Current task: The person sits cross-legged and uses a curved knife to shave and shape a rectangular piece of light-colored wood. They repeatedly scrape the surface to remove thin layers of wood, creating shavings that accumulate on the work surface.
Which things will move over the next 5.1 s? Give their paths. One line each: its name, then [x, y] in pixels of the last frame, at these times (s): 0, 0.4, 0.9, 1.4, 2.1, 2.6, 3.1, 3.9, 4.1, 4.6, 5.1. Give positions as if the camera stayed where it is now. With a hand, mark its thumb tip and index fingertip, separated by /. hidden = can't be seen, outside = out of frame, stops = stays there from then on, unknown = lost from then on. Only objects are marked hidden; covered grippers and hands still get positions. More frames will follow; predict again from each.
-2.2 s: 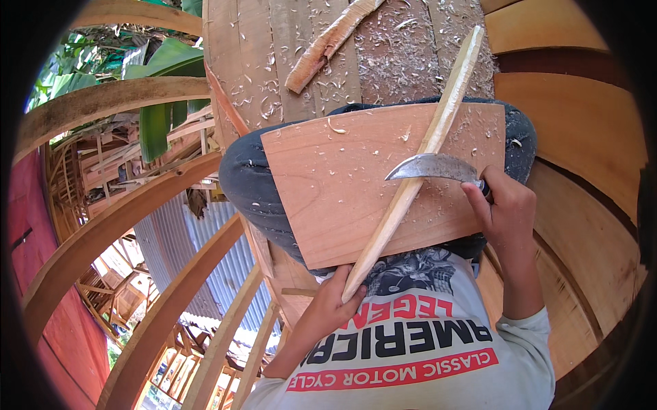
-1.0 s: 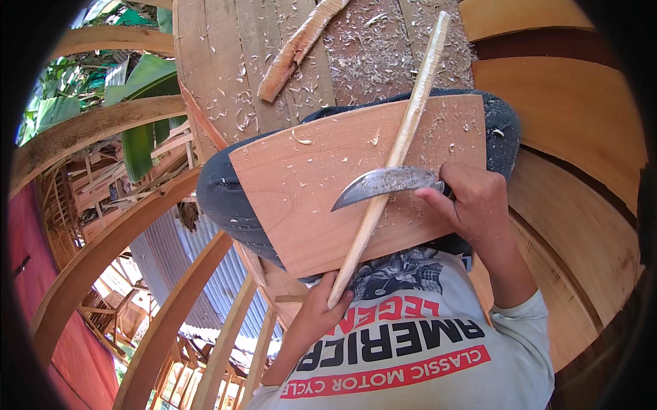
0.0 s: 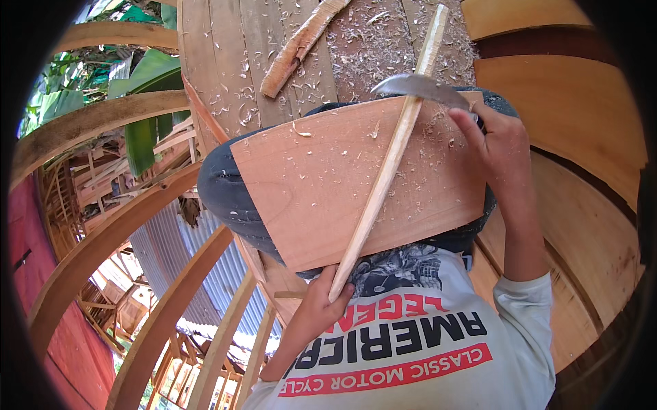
curved knife with wooden handle: [433, 90] [428, 98] [428, 97] [418, 95] [439, 65] [417, 79] [404, 119] [446, 66] [468, 48] [433, 115] [490, 47]
left hand: [351, 285]/[346, 266] [352, 285]/[347, 264] [354, 286]/[350, 274] [356, 285]/[352, 272] [360, 283]/[352, 280] [358, 285]/[353, 278] [356, 285]/[351, 279] stops
right hand: [448, 119]/[475, 135] [441, 125]/[467, 137] [433, 127]/[466, 133] [436, 118]/[472, 128] [441, 110]/[473, 126] [431, 121]/[465, 129] [433, 111]/[464, 115] [467, 123]/[468, 121] [462, 92]/[467, 89] [466, 145]/[466, 144] [478, 94]/[482, 89]

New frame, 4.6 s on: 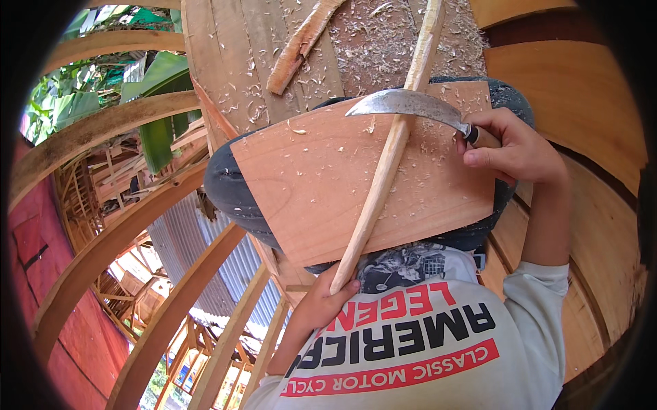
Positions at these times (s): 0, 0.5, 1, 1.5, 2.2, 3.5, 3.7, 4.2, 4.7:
curved knife with wooden handle: [431, 108] [489, 31] [413, 113] [438, 74] [489, 49] [510, 80] [512, 94] [424, 93] [453, 113]
long light-colored rectangular wood piece: [395, 143] [395, 139] [393, 143] [391, 141] [396, 142] [457, 72] [476, 64] [355, 69] [397, 68]
left hand: [360, 283]/[353, 280] [360, 284]/[352, 280] [360, 283]/[352, 281] [359, 283]/[353, 280] [361, 284]/[353, 281] [370, 254]/[329, 243] [404, 245]/[350, 217] [341, 250]/[289, 224] [372, 256]/[315, 220]
right hand: [468, 139]/[469, 138] [481, 83]/[485, 77] [466, 102]/[466, 96] [463, 141]/[460, 123] [466, 133]/[462, 116] [431, 162]/[442, 103] [439, 166]/[443, 112] [423, 156]/[432, 158] [460, 143]/[501, 133]

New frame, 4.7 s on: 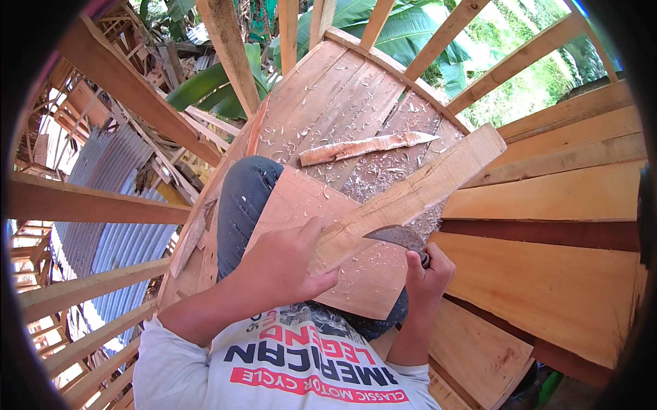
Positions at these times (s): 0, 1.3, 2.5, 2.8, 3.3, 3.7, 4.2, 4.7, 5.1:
curved knife with wooden handle: [404, 237] [385, 256] [374, 241] [475, 227] [383, 232] [376, 230] [424, 217] [388, 228] [453, 238]
long light-colored rectangular wood piece: [409, 200] [408, 207] [384, 191] [370, 222] [376, 200] [357, 202] [349, 216] [360, 210] [357, 231]
left hand: [335, 273]/[317, 236] [345, 286]/[326, 250] [324, 277]/[311, 239] [302, 295]/[293, 260] [304, 283]/[292, 246] [288, 283]/[276, 252] [283, 283]/[266, 258] [290, 281]/[271, 255] [287, 293]/[268, 267]
right hand: [403, 247]/[421, 260] [383, 266]/[408, 274] [374, 252]/[397, 267] [459, 233]/[455, 258] [387, 244]/[413, 261] [399, 239]/[416, 262] [409, 233]/[422, 255] [389, 242]/[410, 254] [445, 247]/[448, 273]

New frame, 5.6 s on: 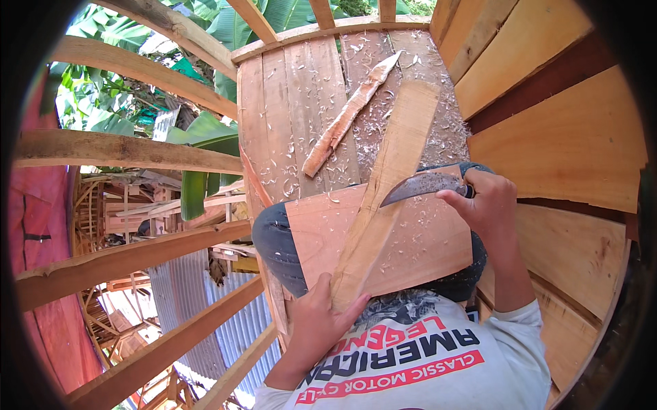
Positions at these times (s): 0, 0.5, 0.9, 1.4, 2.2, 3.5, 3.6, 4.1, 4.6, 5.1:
curved knife with wooden handle: [431, 182] [403, 199] [408, 179] [386, 180] [375, 200] [390, 164] [462, 92] [457, 100] [426, 170] [490, 167]
long light-colored rectangular wood piece: [386, 190] [375, 195] [373, 204] [350, 216] [355, 201] [344, 208] [381, 227] [383, 223] [371, 150] [452, 192]
left hand: [367, 297]/[336, 286] [355, 301]/[324, 292] [356, 303]/[325, 293] [344, 316]/[320, 304] [349, 308]/[329, 290] [352, 315]/[329, 295] [353, 319]/[332, 300] [354, 324]/[332, 306] [360, 265]/[326, 253] [431, 269]/[420, 248]
right hand: [441, 183]/[471, 185] [411, 210]/[445, 205] [412, 192]/[451, 186] [399, 184]/[436, 184] [384, 209]/[421, 198] [409, 152]/[440, 166] [446, 115]/[467, 145] [454, 121]/[474, 148] [420, 197]/[417, 214] [446, 212]/[443, 210]

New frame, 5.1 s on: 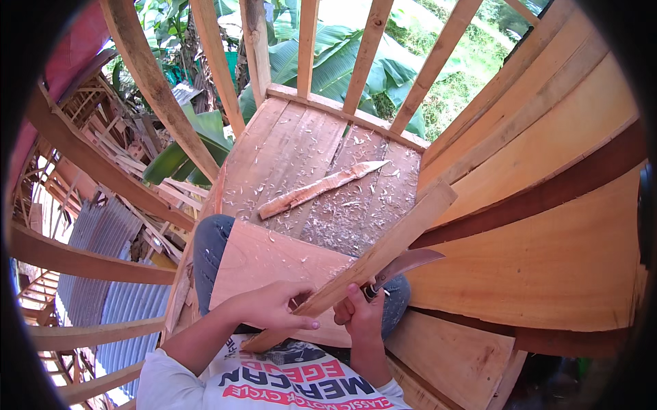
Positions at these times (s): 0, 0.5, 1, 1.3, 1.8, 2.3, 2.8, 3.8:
curved knife with wooden handle: [400, 264] [404, 274] [385, 277] [387, 276] [391, 264] [392, 259] [380, 262] [362, 282]
long light-colored rectangular wood piece: [361, 271] [344, 262] [323, 218] [307, 197] [332, 247] [341, 263] [337, 262] [360, 248]
left hand: [319, 320]/[319, 304] [323, 309]/[311, 309] [309, 289]/[316, 264] [298, 244]/[274, 214] [319, 281]/[295, 252] [321, 307]/[329, 289] [318, 302]/[310, 311] [300, 316]/[302, 300]
right hand: [350, 282]/[349, 282] [363, 280]/[364, 300] [341, 289]/[353, 308] [343, 289]/[353, 307] [357, 282]/[346, 265] [349, 272]/[344, 274] [346, 273]/[340, 277] [368, 274]/[376, 285]

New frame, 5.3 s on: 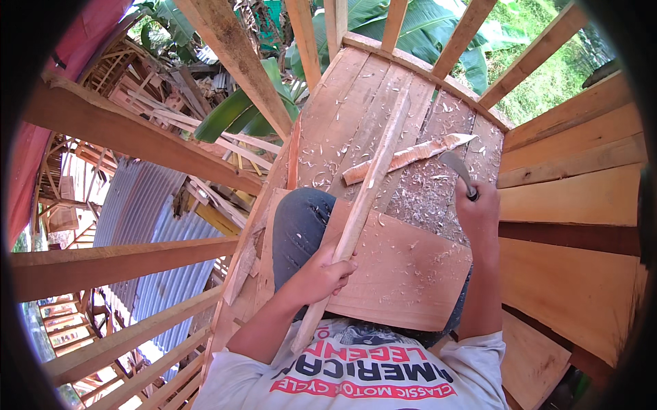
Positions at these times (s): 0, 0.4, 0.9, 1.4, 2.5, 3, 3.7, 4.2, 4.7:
curved knife with wooden handle: [459, 168] [458, 175] [494, 153] [419, 203] [463, 174] [509, 189] [444, 223] [478, 208] [493, 198]
long light-colored rectangular wood piece: [359, 213] [412, 231] [409, 241] [391, 231] [404, 244] [392, 228] [412, 245] [419, 251] [406, 248]
left hand: [360, 268]/[360, 259] [400, 278]/[398, 269] [394, 294]/[393, 284] [383, 276]/[380, 262] [382, 301]/[384, 286] [369, 287]/[369, 274] [371, 309]/[375, 293] [371, 313]/[379, 298] [369, 306]/[374, 292]
right hand: [460, 184]/[464, 193] [466, 198]/[470, 202] [489, 184]/[489, 189] [448, 209]/[450, 207] [476, 190]/[482, 189] [490, 199]/[488, 210] [472, 218]/[477, 222] [480, 223]/[484, 228] [487, 217]/[485, 229]

